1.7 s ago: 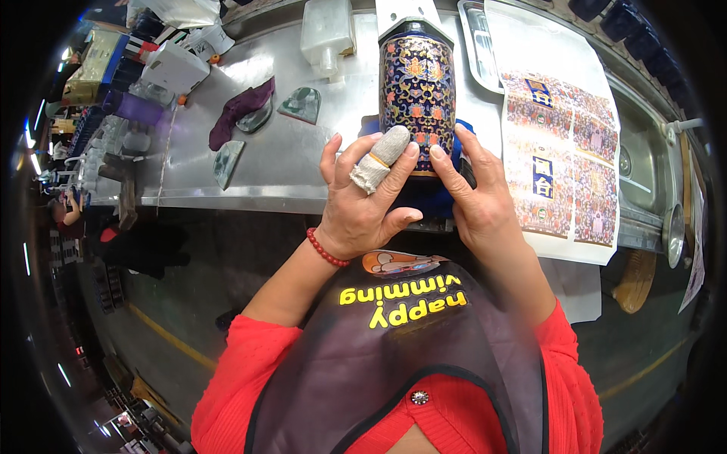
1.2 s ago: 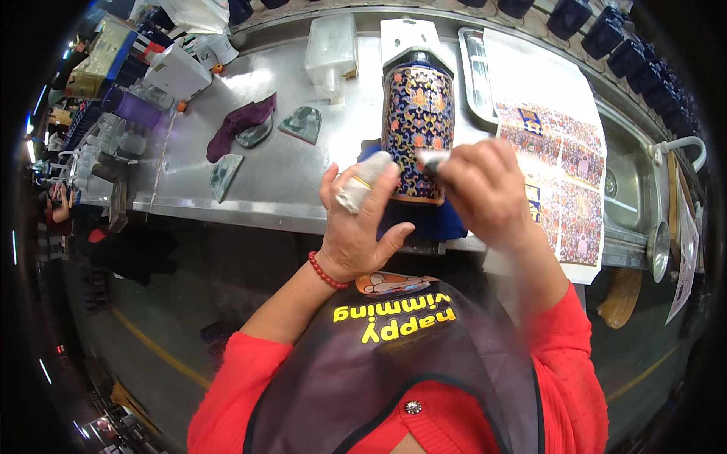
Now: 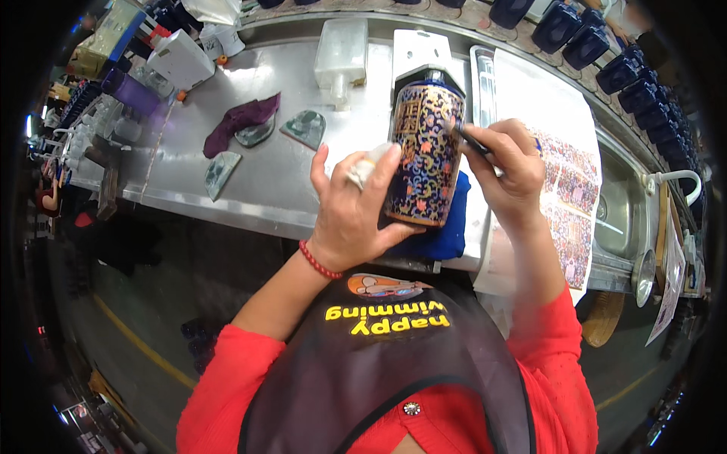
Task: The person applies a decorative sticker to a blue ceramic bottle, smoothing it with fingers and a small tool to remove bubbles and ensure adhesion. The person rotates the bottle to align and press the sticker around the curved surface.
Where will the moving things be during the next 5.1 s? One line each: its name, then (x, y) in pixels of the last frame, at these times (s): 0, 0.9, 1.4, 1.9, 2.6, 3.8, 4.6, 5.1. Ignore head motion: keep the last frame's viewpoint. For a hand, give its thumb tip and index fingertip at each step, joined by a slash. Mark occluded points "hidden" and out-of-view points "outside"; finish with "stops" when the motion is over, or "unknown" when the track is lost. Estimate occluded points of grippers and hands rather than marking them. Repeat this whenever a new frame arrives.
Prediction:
small black scraper with pale edge: (471, 140) (488, 122) (442, 254) (464, 230) (468, 235) (448, 242) (454, 243) (454, 241)
left hand: (415, 227)/(393, 150) (417, 225)/(392, 140) (417, 231)/(385, 137) (412, 234)/(380, 138) (399, 227)/(388, 173) (398, 236)/(412, 218) (404, 240)/(417, 216) (398, 237)/(420, 217)
right hand: (451, 185)/(445, 163) (457, 159)/(454, 137) (448, 233)/(440, 218) (459, 239)/(462, 221) (465, 224)/(467, 220) (446, 226)/(450, 222) (451, 227)/(454, 225) (453, 226)/(456, 225)

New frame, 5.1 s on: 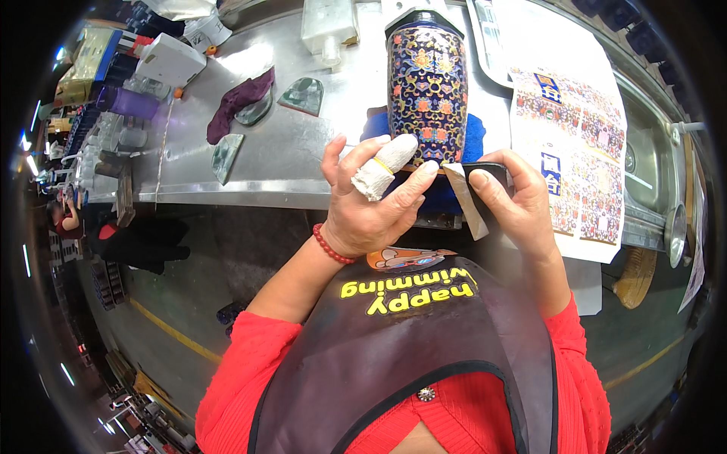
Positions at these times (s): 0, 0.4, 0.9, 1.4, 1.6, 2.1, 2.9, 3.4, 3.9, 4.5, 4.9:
small black scraper with pale edge: (474, 193) (473, 193) (473, 192) (480, 192) (474, 193) (472, 193) (485, 181) (481, 183) stops
left hand: (412, 194)/(431, 169) (410, 197)/(425, 167) (409, 199)/(426, 174) (423, 202)/(449, 188) (403, 203)/(420, 180) (412, 203)/(428, 177) (411, 200)/(413, 162) stops
right hand: (470, 176)/(474, 175) (470, 172)/(473, 172) (469, 172)/(472, 172) (470, 175)/(472, 174) (470, 175)/(473, 174) (469, 176)/(471, 175) (472, 197)/(442, 168) (467, 198)/(440, 171) (466, 198)/(440, 170) (467, 200)/(442, 176) (464, 203)/(438, 177)

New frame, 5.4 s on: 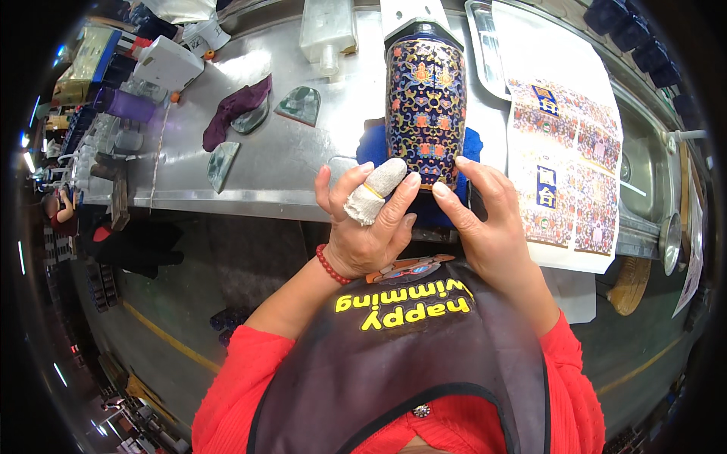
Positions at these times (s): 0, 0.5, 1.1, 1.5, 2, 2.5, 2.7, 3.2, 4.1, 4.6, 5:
small black scraper with pale edge: (477, 203) (476, 203) (480, 196) (480, 200) (481, 198) (479, 203) (479, 202) (478, 202) (439, 75) (474, 48) (468, 60)
left hand: (405, 215)/(413, 181) (408, 217)/(413, 181) (407, 205)/(406, 159) (414, 200)/(396, 140) (424, 196)/(395, 127) (440, 201)/(398, 113) (437, 193)/(397, 113) (436, 192)/(395, 113) (423, 195)/(380, 125) (425, 203)/(391, 121) (437, 138)/(430, 64)
right hand: (458, 217)/(434, 189) (458, 217)/(437, 187) (465, 211)/(449, 178) (468, 213)/(452, 179) (473, 213)/(453, 178) (468, 214)/(449, 183) (468, 214)/(449, 185) (469, 215)/(451, 184) (451, 90)/(452, 78) (453, 63)/(455, 50) (496, 105)/(470, 65)

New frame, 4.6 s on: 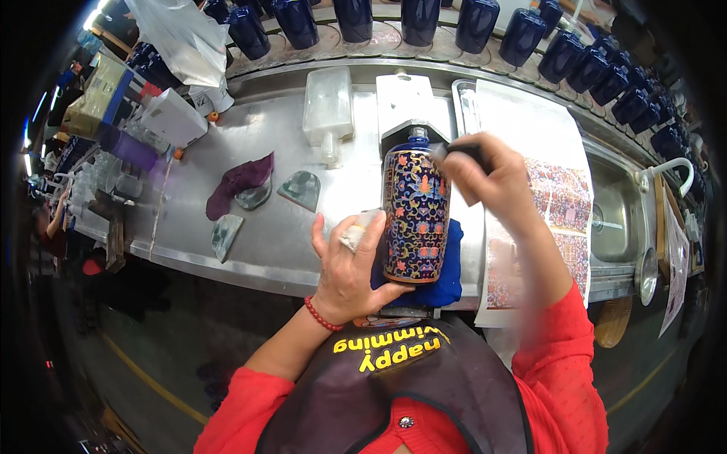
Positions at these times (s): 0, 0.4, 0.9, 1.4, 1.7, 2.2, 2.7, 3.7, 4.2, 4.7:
small black scraper with pale edge: (460, 155) (453, 156) (453, 154) (454, 152) (457, 161) (462, 176) (400, 250) (448, 161) (412, 270) (473, 180)
left hand: (413, 286)/(385, 218) (424, 236)/(421, 167) (430, 225)/(427, 160) (435, 222)/(430, 158) (431, 222)/(427, 160) (420, 250)/(400, 167) (403, 278)/(375, 214) (400, 273)/(378, 216) (407, 279)/(377, 214) (423, 220)/(411, 148)
right hand: (441, 171)/(444, 157) (475, 195)/(454, 163) (469, 198)/(443, 163) (474, 194)/(455, 156) (472, 198)/(451, 161) (459, 190)/(460, 170) (414, 227)/(400, 219) (426, 202)/(424, 185) (423, 225)/(415, 211) (470, 170)/(469, 166)

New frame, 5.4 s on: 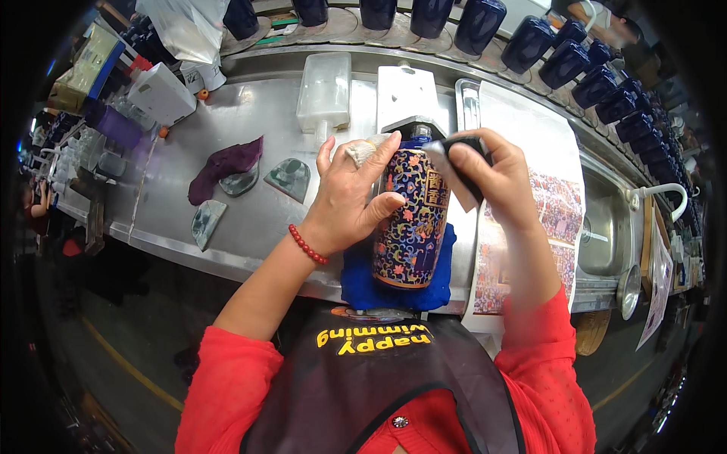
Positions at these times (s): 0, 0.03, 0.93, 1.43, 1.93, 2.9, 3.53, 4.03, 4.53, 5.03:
small black scraper with pale edge: (457, 168) (464, 157) (428, 296) (470, 271) hidden hidden hidden hidden hidden (460, 274)
left hand: (407, 209)/(396, 137) (407, 207)/(395, 136) (402, 278)/(381, 203) (401, 296)/(407, 264) (395, 300)/(406, 277) (390, 299)/(390, 264) (390, 299)/(391, 263) unknown
right hand: (462, 142)/(460, 137) (460, 141)/(458, 135) (432, 306)/(428, 289) (465, 270)/(472, 257) (465, 263)/(456, 241) (439, 289)/(406, 271) (437, 291)/(403, 275) (436, 292)/(405, 276) (448, 293)/(423, 272) (453, 280)/(461, 261)

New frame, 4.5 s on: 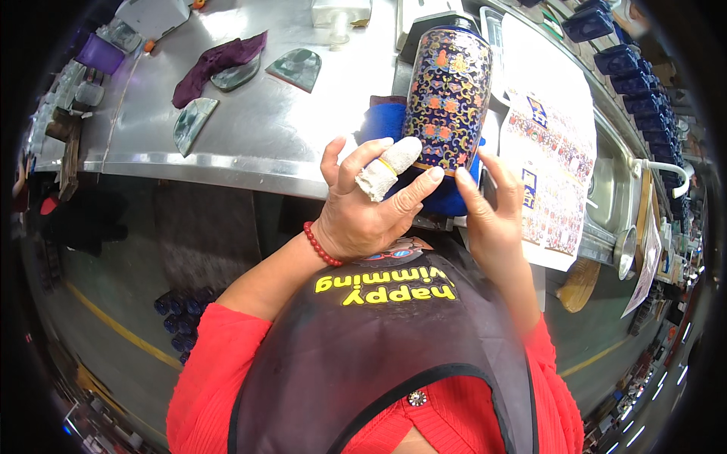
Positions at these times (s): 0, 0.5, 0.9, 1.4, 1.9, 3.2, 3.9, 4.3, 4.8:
small black scraper with pale edge: hidden (495, 176) (481, 176) (478, 177) (483, 175) (478, 176) hidden hidden (499, 101)
left hand: (409, 199)/(436, 176) (410, 208)/(422, 174) (452, 203)/(454, 125) (494, 172)/(487, 92) (483, 121)/(470, 56) (444, 149)/(430, 69) (462, 137)/(435, 45) (471, 140)/(443, 46) (437, 198)/(411, 87)
right hand: (471, 203)/(452, 171) (487, 183)/(499, 160) (482, 162)/(490, 149) (483, 162)/(489, 149) (481, 162)/(488, 149) (481, 162)/(486, 150) (512, 114)/(505, 69) (486, 104)/(466, 50) (497, 132)/(468, 77)

